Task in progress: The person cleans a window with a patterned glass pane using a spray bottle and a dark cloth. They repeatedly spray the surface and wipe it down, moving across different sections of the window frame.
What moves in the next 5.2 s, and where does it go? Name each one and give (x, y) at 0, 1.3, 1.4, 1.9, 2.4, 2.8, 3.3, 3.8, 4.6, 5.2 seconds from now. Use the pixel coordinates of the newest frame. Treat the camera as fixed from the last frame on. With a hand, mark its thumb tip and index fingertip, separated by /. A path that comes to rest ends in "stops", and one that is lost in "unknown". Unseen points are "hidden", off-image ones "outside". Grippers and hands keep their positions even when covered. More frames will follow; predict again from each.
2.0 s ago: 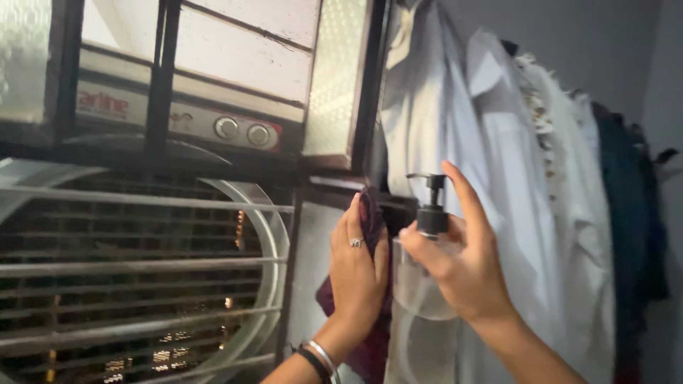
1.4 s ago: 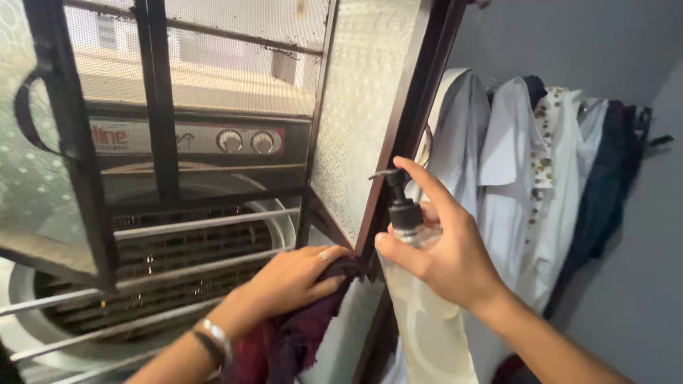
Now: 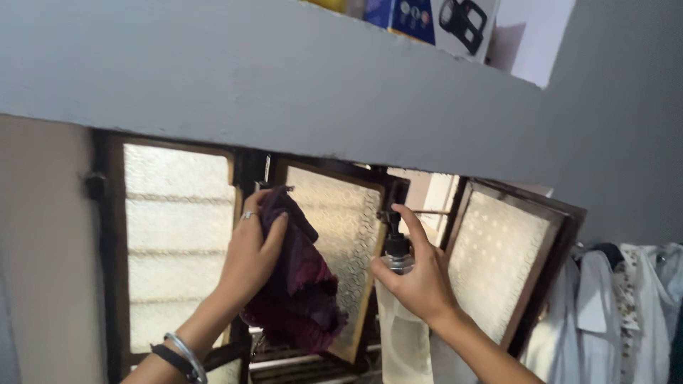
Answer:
dark maroon cloth: (293, 277) (302, 228) (297, 228) (268, 218) (268, 221) (247, 221) (252, 228) (309, 208) stops
clear spray bottle with black pump: (403, 315) (363, 243) (363, 237) (354, 221) (349, 222) (318, 215) (320, 223) (370, 229) (374, 215) (371, 219)
framed patterned glass window pane: (331, 261) (318, 232) (317, 229) (305, 222) (307, 227) (288, 225) (295, 224) (300, 220) (306, 208) (301, 199)
left hand: (281, 217)/(267, 191) (295, 172)/(276, 154) (293, 174)/(275, 158) (266, 166)/(250, 145) (258, 165)/(241, 147) (237, 164)/(219, 145) (247, 174)/(230, 155) (311, 167)/(288, 149) (355, 181)/(346, 155) (340, 177)/(346, 160)
right hand: (377, 263)/(396, 207) (348, 204)/(371, 168) (345, 196)/(370, 158) (329, 185)/(349, 151) (322, 180)/(346, 147) (285, 177)/(302, 138) (292, 188)/(307, 150) (356, 195)/(380, 162) (369, 186)/(394, 166) (368, 187)/(391, 168)

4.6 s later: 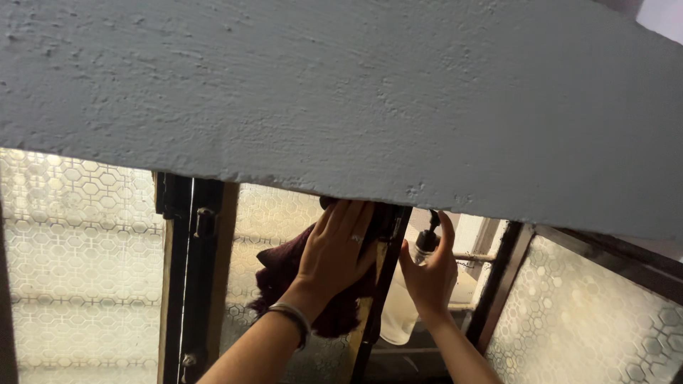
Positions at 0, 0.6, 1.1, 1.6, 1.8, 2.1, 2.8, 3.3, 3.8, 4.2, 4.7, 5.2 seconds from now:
dark maroon cloth: (312, 272) (310, 264) (316, 273) (274, 256) (261, 249) (242, 259) (312, 267) (278, 316) (258, 253) (226, 297) (237, 255) (206, 254)
framed patterned glass window pane: (299, 293) (288, 280) stops
left hand: (381, 239)/(370, 197) (358, 225)/(368, 201) (374, 258)/(369, 217) (323, 214)/(343, 188) (305, 227)/(306, 184) (273, 221)/(256, 178) (368, 238)/(367, 199) (334, 322)/(360, 287) (297, 237)/(313, 208) (272, 281)/(280, 239) (268, 204)/(275, 171) (255, 227)/(251, 183)
right hand: (401, 241)/(442, 213) (398, 237)/(435, 213) (403, 234)/(432, 205) (408, 235)/(433, 205) (409, 235)/(435, 205) (408, 236)/(434, 208) stops

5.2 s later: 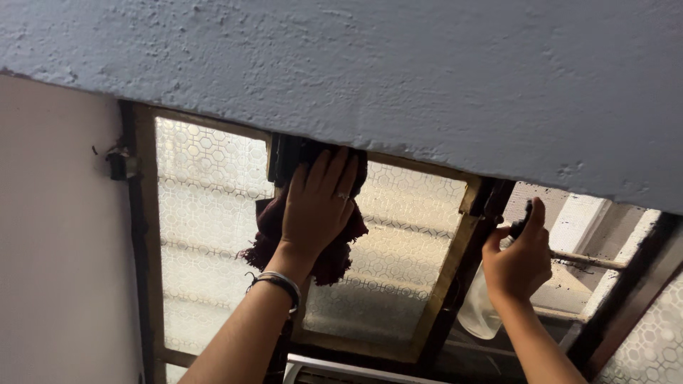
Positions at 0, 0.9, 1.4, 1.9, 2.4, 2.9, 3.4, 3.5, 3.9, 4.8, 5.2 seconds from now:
dark maroon cloth: (309, 219) (293, 284) (294, 298) (354, 244) (409, 247) (410, 292) (389, 347) (387, 351) (360, 349) (309, 345) (324, 350)
clear spray bottle with black pump: (491, 286) (492, 287) (493, 288) (490, 287) (488, 284) (489, 298) (486, 306) (484, 306) (484, 307) (479, 307) (479, 306)
left hand: (351, 199)/(353, 157) (330, 277)/(348, 249) (338, 297)/(346, 257) (400, 234)/(394, 192) (462, 240)/(439, 194) (465, 306)/(450, 249) (432, 365)/(425, 319) (428, 375)/(424, 326) outside/(415, 351) outside/(336, 341) outside/(366, 349)
right hand: (510, 226)/(543, 199) (512, 229)/(545, 201) (510, 230)/(544, 202) (511, 229)/(545, 202) (505, 232)/(540, 202) (499, 242)/(531, 217) (501, 247)/(533, 224) (499, 249)/(533, 225) (497, 251)/(530, 227) stops

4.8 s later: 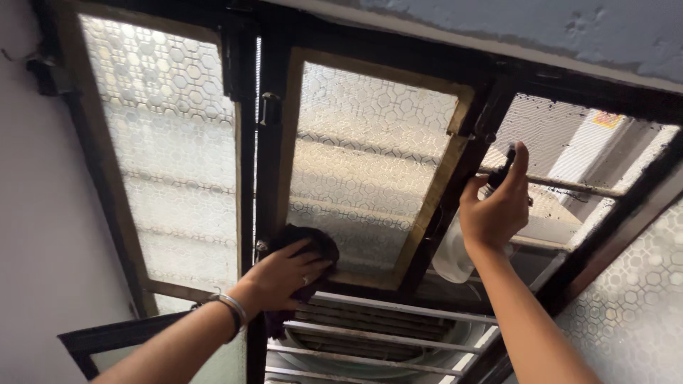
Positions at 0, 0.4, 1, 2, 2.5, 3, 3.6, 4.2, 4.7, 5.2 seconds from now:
dark maroon cloth: (297, 272) (312, 277) (354, 264) (389, 171) (342, 172) (326, 258) (385, 268) (453, 240) (550, 239) outside
clear spray bottle with black pump: (467, 233) (467, 232) (468, 235) (470, 227) (468, 234) (464, 239) (472, 259) (524, 270) outside outside
left hand: (300, 312)/(323, 269) (328, 315)/(354, 275) (387, 285)/(407, 242) (435, 179)/(438, 121) (371, 164)/(348, 101) (355, 249)/(317, 211) (367, 241)/(329, 266) (406, 211)/(429, 245) (496, 157)/(506, 174) outside
right hand: (487, 173)/(527, 143) (488, 178)/(529, 146) (490, 182)/(529, 152) (488, 175)/(529, 145) (491, 179)/(530, 148) (487, 187)/(524, 157) (480, 213)/(515, 186) (538, 210)/(583, 170) outside outside

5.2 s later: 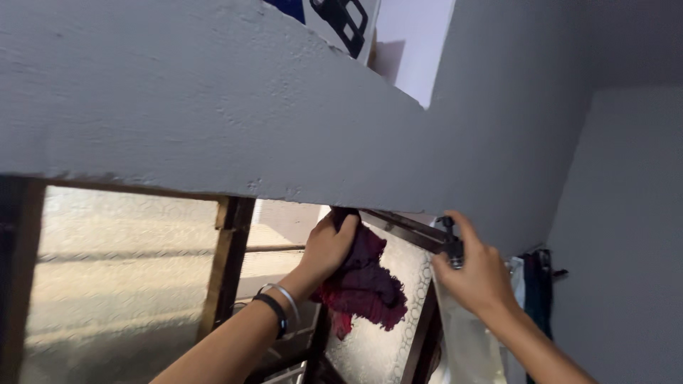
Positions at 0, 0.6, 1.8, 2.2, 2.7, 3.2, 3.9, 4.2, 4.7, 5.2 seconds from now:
dark maroon cloth: (361, 277) (367, 279) (365, 293) (386, 302) (443, 285) (416, 277) (408, 274) (432, 297) (438, 340) (435, 306)
clear spray bottle with black pump: (467, 320) (465, 315) (458, 322) (486, 323) (508, 322) (501, 317) (501, 318) (501, 316) (511, 324) (510, 327)
framed patterned glass window pane: (382, 315) (382, 315) (382, 315) (382, 315) (417, 300) (421, 314) (410, 318) (412, 311) (419, 307) (420, 309)
left hand: (352, 213)/(348, 213) (366, 226)/(357, 233) (357, 242)/(347, 247) (381, 251)/(366, 243) (475, 276)/(468, 233) (441, 260)/(430, 222) (404, 236)/(375, 222) (451, 258)/(418, 238) (474, 341)/(459, 289) (464, 280)/(436, 244)
right hand: (439, 257)/(451, 214) (433, 249)/(435, 209) (428, 254)/(433, 213) (460, 253)/(467, 213) (495, 252)/(510, 212) (500, 253)/(520, 216) (500, 255)/(525, 219) (493, 251)/(508, 215) (493, 259)/(505, 220) (492, 264)/(503, 226)

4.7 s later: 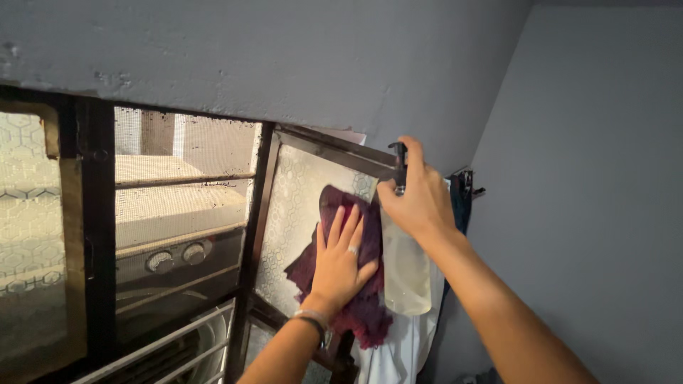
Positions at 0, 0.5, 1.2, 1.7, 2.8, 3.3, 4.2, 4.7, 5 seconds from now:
dark maroon cloth: (341, 267) (340, 235) (313, 213) (304, 216) (292, 308) (335, 231) (313, 328) (323, 287) (306, 262)
clear spray bottle with black pump: (404, 243) (404, 245) (396, 248) (391, 253) (380, 259) (400, 258) (380, 254) (374, 257) (372, 257)
left hand: (376, 263)/(362, 216) (369, 207)/(341, 172) (322, 173)/(287, 155) (291, 171)/(261, 169) (261, 265)/(250, 274) (357, 194)/(326, 175) (351, 324)/(318, 282) (347, 253)/(309, 230) (317, 218)/(281, 211)
right hand: (391, 180)/(404, 138) (390, 186)/(402, 145) (388, 188)/(404, 150) (388, 191)/(406, 153) (377, 193)/(398, 160) (388, 196)/(399, 159) (382, 190)/(403, 160) (378, 192)/(402, 162) (379, 195)/(404, 164)

